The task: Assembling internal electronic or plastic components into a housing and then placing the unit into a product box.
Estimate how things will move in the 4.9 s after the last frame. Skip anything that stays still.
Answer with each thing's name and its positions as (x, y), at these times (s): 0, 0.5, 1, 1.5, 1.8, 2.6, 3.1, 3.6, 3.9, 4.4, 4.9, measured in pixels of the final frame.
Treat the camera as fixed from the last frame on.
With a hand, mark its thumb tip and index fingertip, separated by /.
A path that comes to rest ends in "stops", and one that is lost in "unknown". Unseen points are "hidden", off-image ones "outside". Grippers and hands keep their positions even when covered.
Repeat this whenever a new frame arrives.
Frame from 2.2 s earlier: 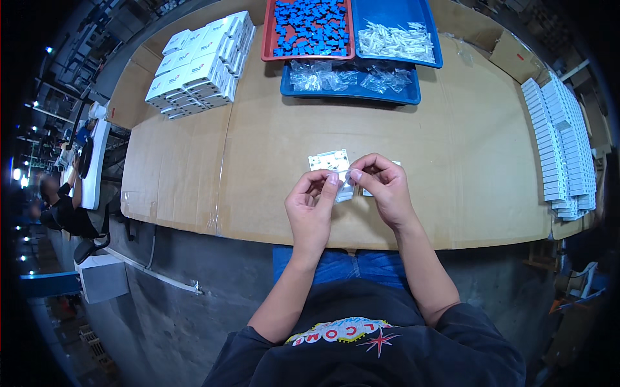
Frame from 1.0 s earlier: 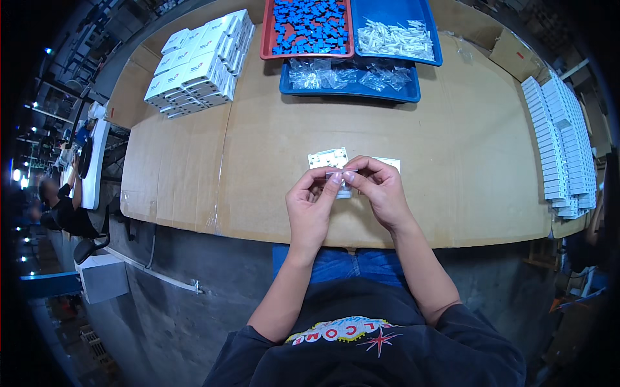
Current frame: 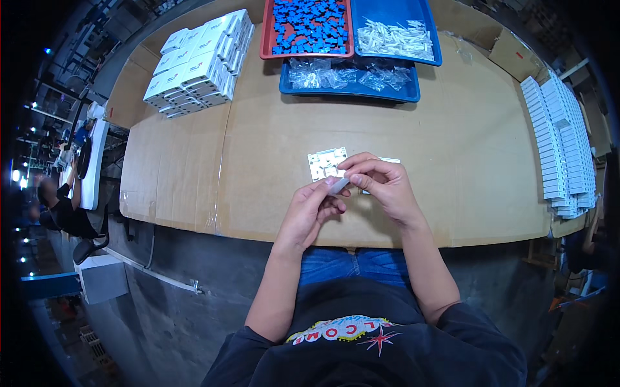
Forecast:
small clear bag of screws and plugs: (339, 184) (351, 185) (354, 186) (353, 182) (350, 177) (341, 170) (337, 170) (336, 175) (332, 173) (331, 172) (325, 175)
left hand: (326, 178)/(342, 181) (337, 186)/(342, 177) (343, 187)/(343, 174) (342, 187)/(340, 172) (336, 182)/(336, 173) (333, 181)/(329, 167) (321, 176)/(313, 168) (318, 177)/(314, 167) (316, 175)/(313, 166) (317, 176)/(316, 169) (307, 175)/(302, 170)
right hand: (353, 177)/(346, 174) (367, 175)/(360, 174) (363, 184)/(369, 176) (353, 193)/(356, 171) (352, 181)/(349, 159) (350, 180)/(347, 155) (346, 181)/(345, 155) (341, 183)/(338, 165) (341, 181)/(341, 170) (345, 175)/(341, 162) (335, 189)/(334, 170)

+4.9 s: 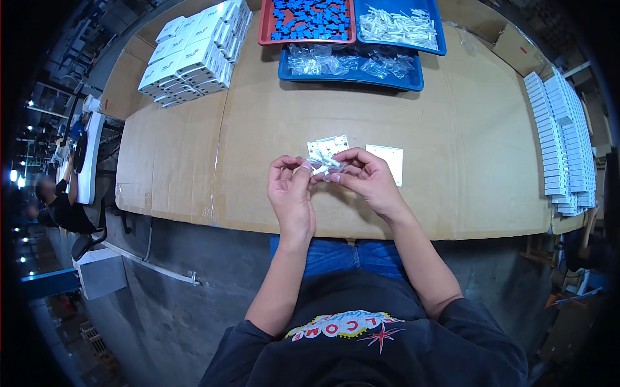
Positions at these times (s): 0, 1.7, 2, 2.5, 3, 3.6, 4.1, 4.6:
left hand: (306, 164)/(300, 159) (322, 168)/(321, 160) (322, 167)/(322, 159) (325, 177)/(322, 166) (328, 181)/(325, 168) (331, 179)/(315, 141) (334, 182)/(316, 144) (335, 184)/(316, 145)
right hand: (335, 178)/(334, 159) (347, 161)/(348, 156) (348, 162)/(349, 159) (346, 168)/(350, 166) (348, 168)/(349, 165) (374, 122)/(371, 115) (335, 4)/(337, 3) outside

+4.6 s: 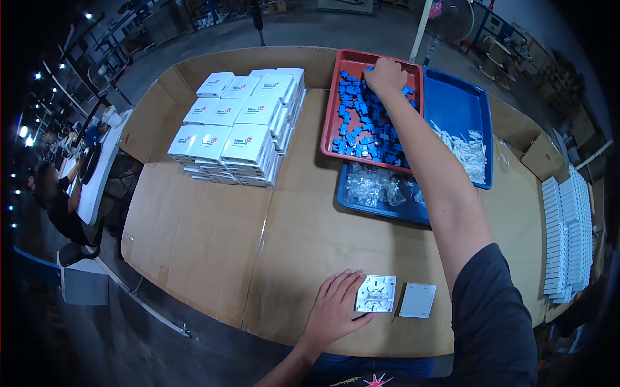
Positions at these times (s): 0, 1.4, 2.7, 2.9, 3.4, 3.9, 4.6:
small clear bag of screws and plugs: (375, 294) (375, 294) hidden hidden hidden (370, 290) (352, 316)
white square housing base: (375, 293) (375, 293) (375, 293) (375, 293) (375, 293) (371, 287) (352, 315)
small blue plastic connector: hidden (486, 255) (363, 278) (363, 278) (365, 276) (368, 268) (367, 306)
left hand: (372, 312)/(362, 276) (367, 307)/(360, 275) (369, 309)/(358, 271) (367, 309)/(359, 271) (364, 305)/(361, 271) (364, 306)/(357, 276) (331, 317)/(330, 279)
right hand: (368, 70)/(377, 69) (486, 265)/(496, 240) (366, 286)/(367, 274) (366, 286)/(367, 276) (365, 293)/(368, 275) (412, 318)/(416, 294) (415, 302)/(426, 282)

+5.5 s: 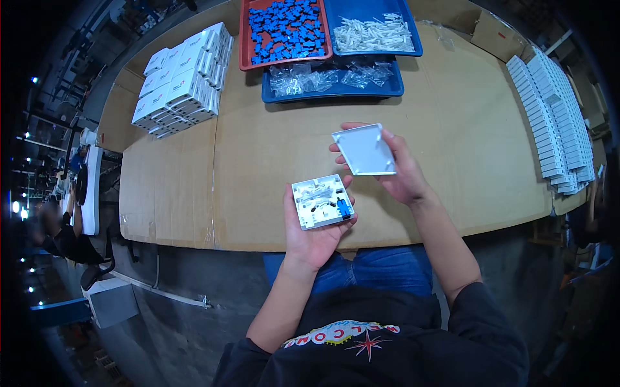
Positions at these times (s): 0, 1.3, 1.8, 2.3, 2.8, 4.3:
small clear bag of screws and plugs: (319, 199) (338, 205) (338, 206) (339, 204) (337, 204) hidden
white square housing base: (322, 202) (344, 209) (344, 210) (344, 209) (342, 208) (336, 222)
white square housing lid: (365, 150) (337, 192) (337, 193) (339, 194) (338, 196) (346, 216)
small blue plastic connector: (343, 208) (363, 210) (363, 212) (361, 210) (359, 211) hidden
left hand: (288, 187)/(334, 175) (309, 185)/(348, 178) (314, 183)/(350, 180) (321, 184)/(349, 182) (322, 184)/(348, 183) (312, 190)/(348, 186)
right hand: (389, 127)/(347, 124) (335, 191)/(318, 186) (329, 187)/(320, 191) (324, 188)/(328, 203) (323, 189)/(332, 204) (346, 237)/(327, 194)

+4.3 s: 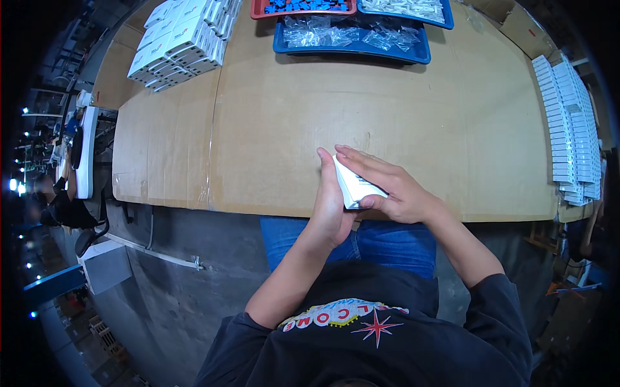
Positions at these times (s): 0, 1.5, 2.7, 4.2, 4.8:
white square housing base: (346, 189) (372, 183) (361, 181) (353, 183) (354, 171)
white square housing lid: (359, 183) (371, 178) (361, 174) (354, 179) (354, 164)
left hand: (323, 150)/(361, 150) (372, 198)/(378, 159) (357, 195)/(354, 166) (355, 195)/(352, 168) (351, 187)/(343, 167)
right hand: (357, 206)/(340, 156) (392, 187)/(382, 158) (368, 198)/(369, 162) (367, 195)/(367, 168) (368, 184)/(374, 159)

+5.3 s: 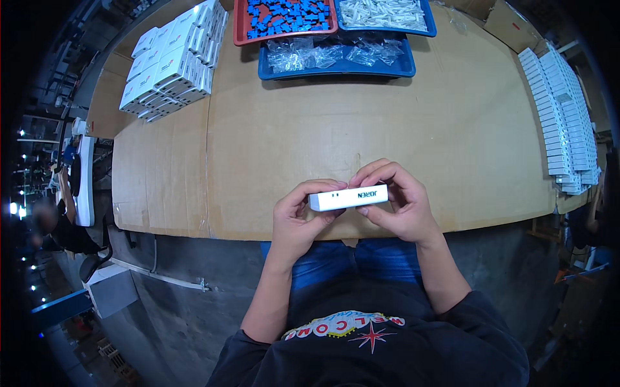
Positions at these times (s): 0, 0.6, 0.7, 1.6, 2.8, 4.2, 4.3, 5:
white square housing base: (349, 200) (343, 198) (357, 191) (353, 182) (361, 190) (552, 127) (570, 125) (562, 104)
white square housing lid: (349, 196) (342, 193) (357, 186) (351, 177) (368, 191) (554, 128) (572, 125) (564, 104)
left hand: (341, 211)/(335, 186) (341, 212)/(333, 189) (344, 209)/(332, 181) (346, 205)/(334, 179) (337, 198)/(360, 196) (355, 199)/(353, 180) (356, 200)/(356, 184) (361, 208)/(364, 194)
right hand: (360, 210)/(364, 183) (353, 211)/(354, 190) (357, 208)/(361, 180) (358, 193)/(365, 155) (373, 197)/(368, 161) (549, 123)/(561, 127) (558, 116)/(572, 129) (554, 94)/(568, 108)

